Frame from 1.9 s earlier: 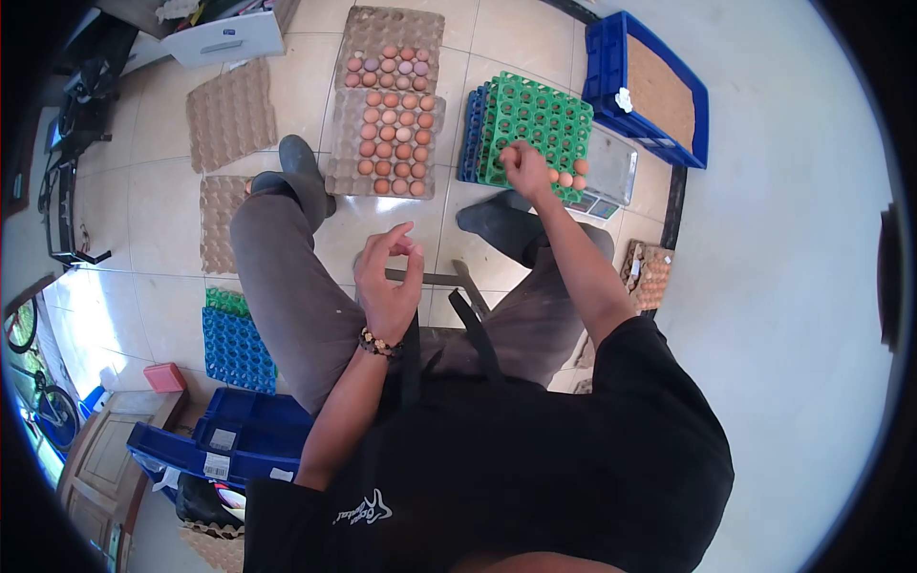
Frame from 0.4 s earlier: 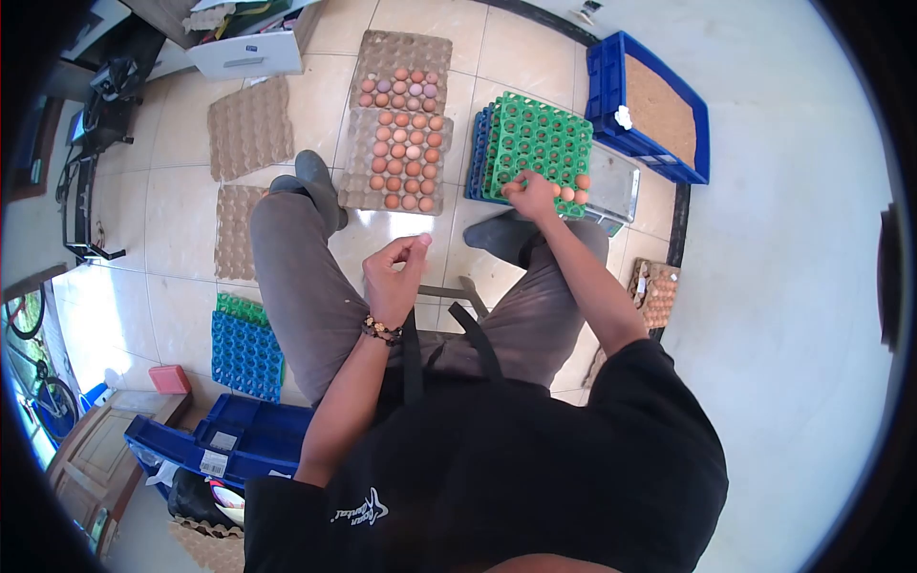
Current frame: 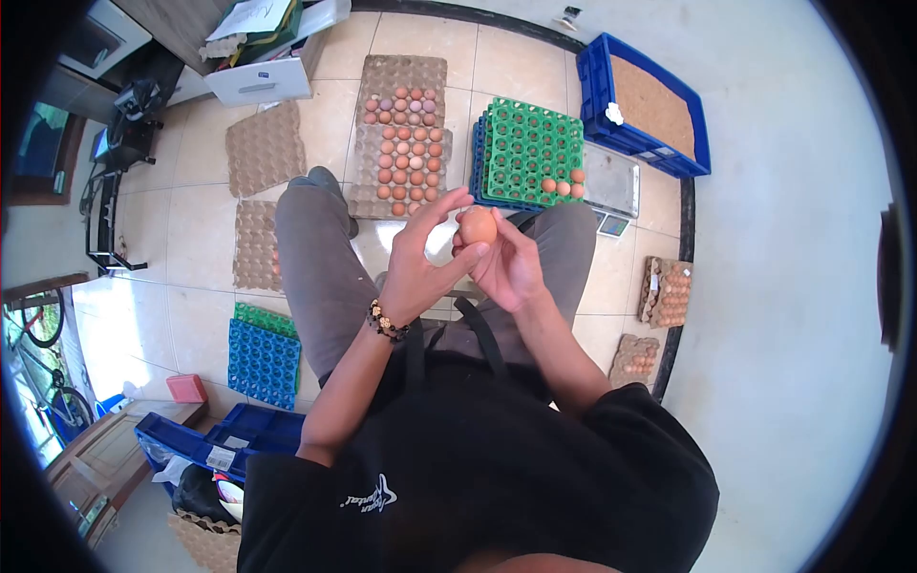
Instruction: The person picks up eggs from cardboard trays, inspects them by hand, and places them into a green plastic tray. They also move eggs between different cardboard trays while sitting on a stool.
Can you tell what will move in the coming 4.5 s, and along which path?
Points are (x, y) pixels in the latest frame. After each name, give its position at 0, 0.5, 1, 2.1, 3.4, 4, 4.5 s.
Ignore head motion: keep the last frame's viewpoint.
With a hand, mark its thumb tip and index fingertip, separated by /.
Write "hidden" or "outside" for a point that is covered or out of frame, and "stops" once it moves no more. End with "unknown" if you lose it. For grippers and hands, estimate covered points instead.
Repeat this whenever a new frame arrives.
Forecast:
brown egg: (477, 225) (453, 224) (452, 238) (382, 207) stops
brown egg: (577, 176) (577, 176) (577, 176) (577, 176) (445, 266) (424, 263) (410, 246)
left hand: (479, 248)/(461, 192) (474, 262)/(458, 216) (430, 230)/(440, 223) (405, 210)/(407, 206) (452, 211)/(481, 209) (410, 242)/(420, 214) (390, 243)/(410, 222)
right hand: (500, 209)/(468, 207) (588, 241)/(599, 227) (447, 259)/(443, 220) (407, 175)/(411, 166) (464, 279)/(481, 250) (452, 246)/(457, 223) (396, 234)/(386, 227)

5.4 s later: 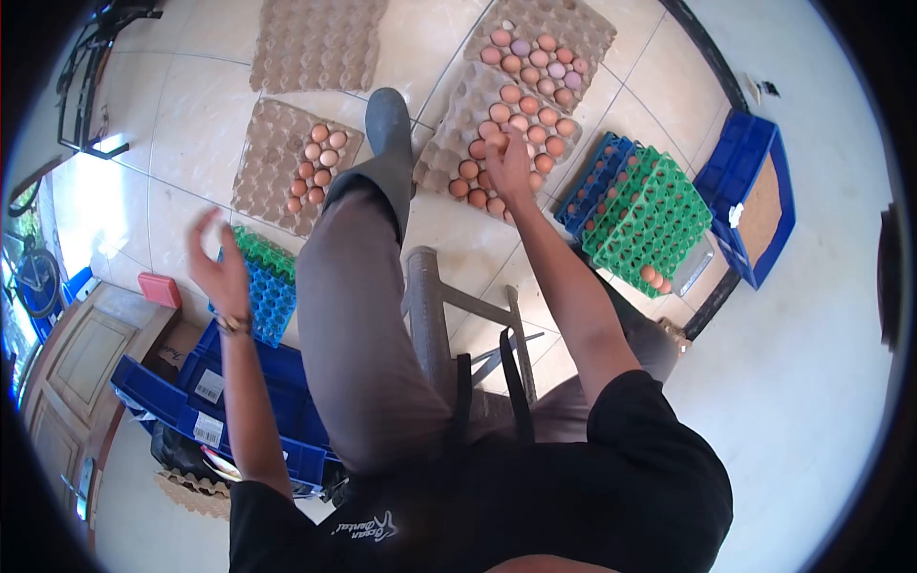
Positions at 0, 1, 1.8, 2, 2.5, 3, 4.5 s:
brown egg: (496, 139) (491, 81) stops
brown egg: (665, 286) (665, 286) (682, 404) (592, 447) (527, 404) (522, 364) (480, 100)
left hand: (220, 228)/(213, 215) (314, 340)/(320, 315) (638, 481)/(642, 444) (616, 484)/(623, 463) (540, 463)/(569, 454) (529, 424)/(559, 411) (514, 340)/(522, 331)
right hand: (494, 145)/(502, 130) (691, 271)/(693, 267) (691, 439)/(700, 416) (615, 494)/(628, 485) (551, 462)/(560, 444) (520, 447)/(548, 433) (621, 176)/(618, 161)

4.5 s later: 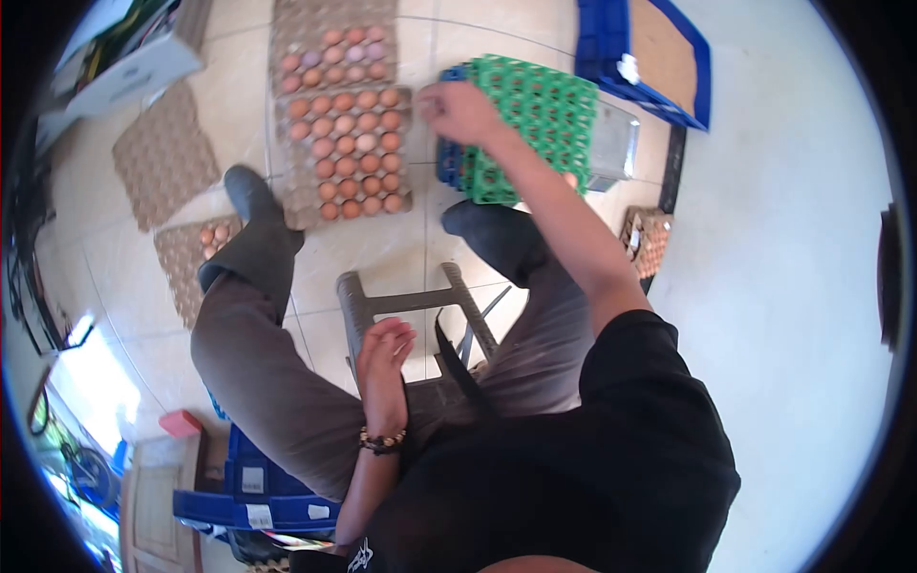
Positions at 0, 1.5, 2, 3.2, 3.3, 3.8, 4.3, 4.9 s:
light brown egg: (570, 180) (422, 390) (427, 367) (303, 157) stops
brown egg: (553, 180) (553, 180) (553, 180) (553, 180) (553, 180) (552, 181) (552, 181) (628, 247)
left hand: (387, 336)/(396, 322) (415, 442)/(449, 423) (418, 413)/(452, 403) (361, 350)/(373, 335) (366, 350)/(377, 334) (384, 345)/(393, 332) (405, 334)/(412, 325) (494, 376)/(493, 349)
right hand: (431, 113)/(424, 101) (443, 477)/(441, 477) (455, 411)/(440, 403) (294, 165)/(291, 149) (293, 166)/(287, 148) (427, 104)/(420, 100) (552, 191)/(557, 170) (658, 264)/(635, 241)

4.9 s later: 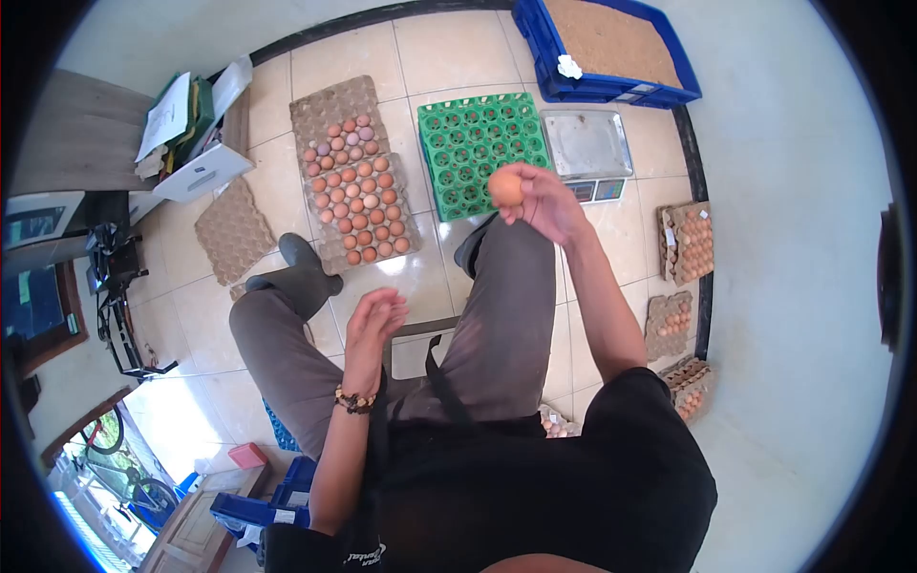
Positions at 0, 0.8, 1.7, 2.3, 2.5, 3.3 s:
brown egg: (506, 188) (314, 356) (328, 238) stops
left hand: (384, 307)/(392, 291) (294, 348)/(310, 330) (324, 318)/(317, 302) (326, 312)/(324, 299) (292, 314)/(294, 299) (239, 269)/(244, 267)
right hand: (522, 183)/(498, 176) (310, 382)/(295, 363) (322, 241)/(319, 229) (330, 241)/(329, 237) (366, 249)/(367, 246) (400, 253)/(399, 244)

